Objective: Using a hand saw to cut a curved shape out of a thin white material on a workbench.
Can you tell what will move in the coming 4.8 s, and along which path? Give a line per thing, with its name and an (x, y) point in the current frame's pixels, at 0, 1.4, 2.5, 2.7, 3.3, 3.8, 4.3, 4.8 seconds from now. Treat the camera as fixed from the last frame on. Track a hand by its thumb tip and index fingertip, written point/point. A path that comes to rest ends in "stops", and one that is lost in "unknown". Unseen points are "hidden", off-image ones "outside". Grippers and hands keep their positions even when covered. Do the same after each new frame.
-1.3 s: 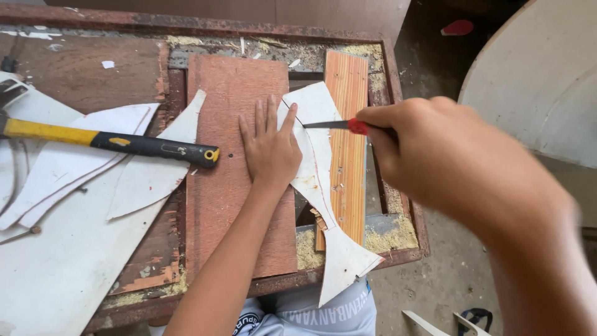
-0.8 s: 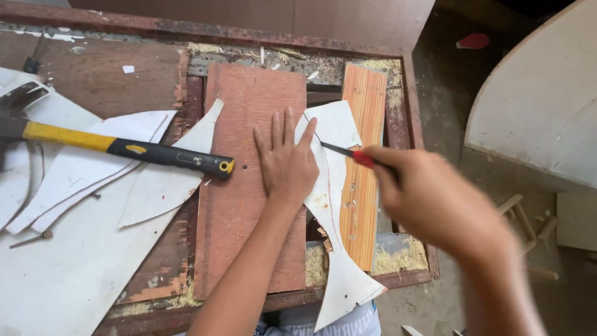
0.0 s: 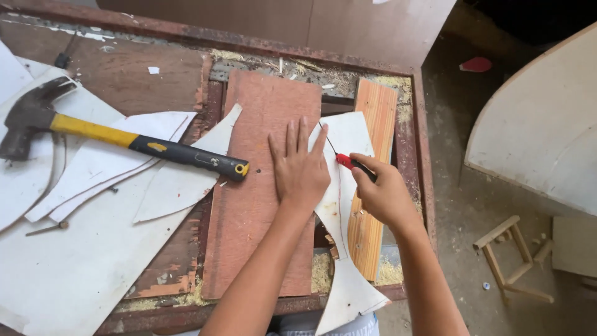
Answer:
hand saw with red and black handle: (351, 163) (436, 207) (405, 221) (400, 225) (416, 201) (404, 149) (399, 161) (396, 160)
white fish-shaped board with drawn line: (336, 203) (394, 240) (340, 181) (339, 182) (340, 184) (340, 181) (338, 183) (340, 189)
left hand: (323, 155)/(327, 128) (393, 202)/(372, 208) (323, 138)/(324, 109) (323, 141)/(334, 114) (327, 139)/(340, 117) stops
right hand: (357, 173)/(352, 156) (449, 256)/(454, 223) (429, 273)/(428, 234) (427, 272)/(425, 233) (446, 248)/(438, 203) (419, 160)/(403, 185) (419, 179)/(402, 189) (414, 178)/(386, 178)

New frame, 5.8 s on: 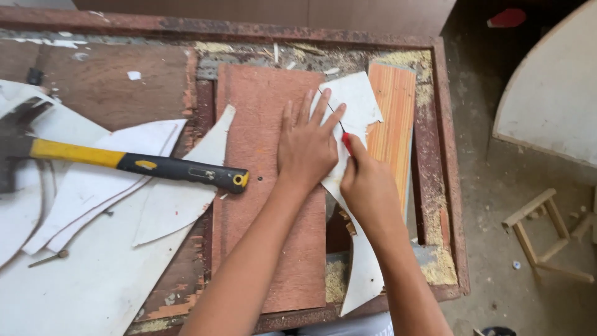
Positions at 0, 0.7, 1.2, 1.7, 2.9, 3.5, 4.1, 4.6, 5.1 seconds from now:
hand saw with red and black handle: (347, 141) (427, 198) (491, 197) outside hidden hidden (390, 189) (356, 149) (372, 147)
white fish-shaped board with drawn line: (338, 173) (406, 217) (409, 232) (349, 226) (349, 169) (349, 171) (343, 173) (336, 167) (338, 179)
left hand: (331, 131)/(345, 105) (397, 185)/(379, 189) (403, 194)/(384, 194) (338, 190)/(327, 170) (331, 128)/(336, 105) (329, 134)/(346, 106) (325, 134)/(350, 109) (326, 132)/(350, 107) (326, 132)/(353, 111)
right hand: (353, 161)/(347, 137) (444, 236)/(444, 195) (543, 266)/(541, 232) outside unknown

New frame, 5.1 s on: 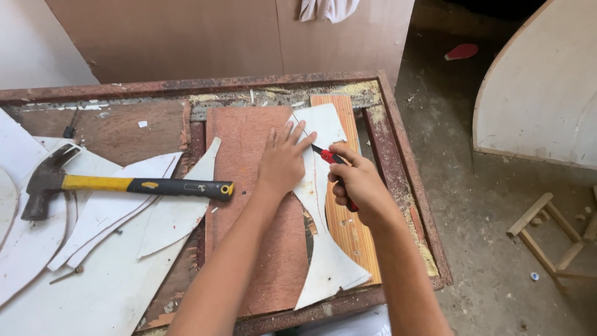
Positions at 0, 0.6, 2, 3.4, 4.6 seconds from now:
hand saw with red and black handle: (329, 158) (324, 168) (344, 194) (390, 194) (338, 161)
white fish-shaped board with drawn line: (313, 194) (314, 192) (319, 201) (342, 195) (299, 197)
left hand: (297, 155)/(317, 135) (305, 161)/(310, 133) (307, 160)/(284, 139) (307, 151)/(291, 153) (307, 215)/(314, 214)
right hand: (329, 170)/(330, 150) (325, 183)/(322, 160) (357, 232)/(349, 214) (409, 211)/(401, 224) (367, 174)/(384, 184)

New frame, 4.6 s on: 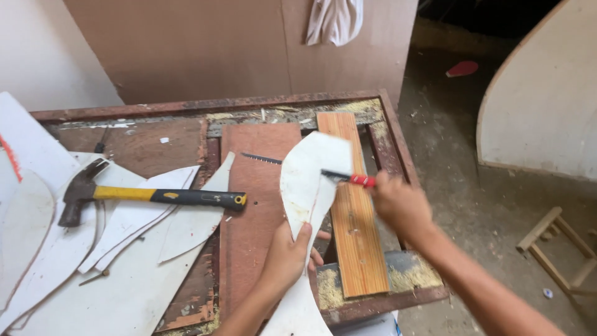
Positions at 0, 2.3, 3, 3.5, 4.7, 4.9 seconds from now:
hand saw with red and black handle: (340, 176) (370, 251) (363, 221) (361, 228) (377, 248) (370, 234)
white fish-shaped board with drawn line: (304, 210) (326, 197) stops
left hand: (311, 227)/(318, 227) (310, 161)/(322, 145) stops
right hand: (369, 189)/(385, 199) (386, 300)/(386, 262) (381, 259)/(370, 227) (374, 274)/(367, 240) (393, 294)/(394, 259) (387, 278)/(381, 245)

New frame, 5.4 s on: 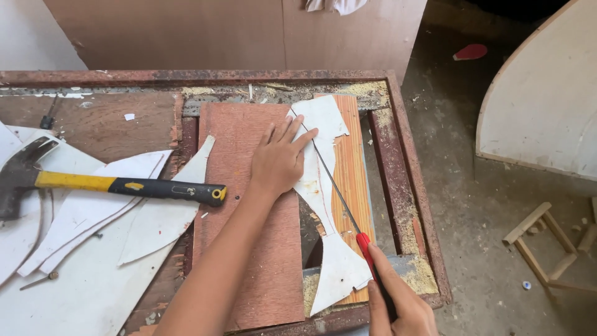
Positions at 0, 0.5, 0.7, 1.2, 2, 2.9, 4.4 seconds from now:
hand saw with red and black handle: (360, 235) (353, 225) (355, 225) (345, 220) (350, 229) (336, 209) (351, 239)
right hand: (371, 280)/(367, 239) (361, 273)/(359, 229) (362, 274)/(360, 229) (354, 267)/(353, 221) (357, 273)/(357, 229) (342, 256)/(340, 213) (355, 283)/(356, 242)

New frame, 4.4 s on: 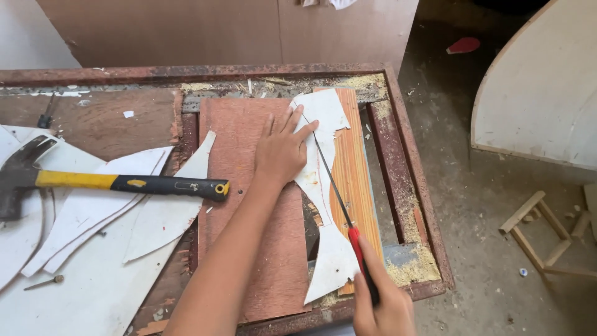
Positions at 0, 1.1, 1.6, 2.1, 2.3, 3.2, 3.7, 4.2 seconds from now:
hand saw with red and black handle: (352, 229) (344, 201) (344, 200) (340, 194) (360, 233) (345, 213) (359, 245) (332, 200)
right hand: (358, 272)/(357, 232) (352, 239)/(349, 200) (352, 238)/(347, 197) (345, 232)/(341, 194) (360, 264)/(360, 225) (349, 252)/(348, 216) (365, 285)/(367, 250) (333, 232)/(333, 195)

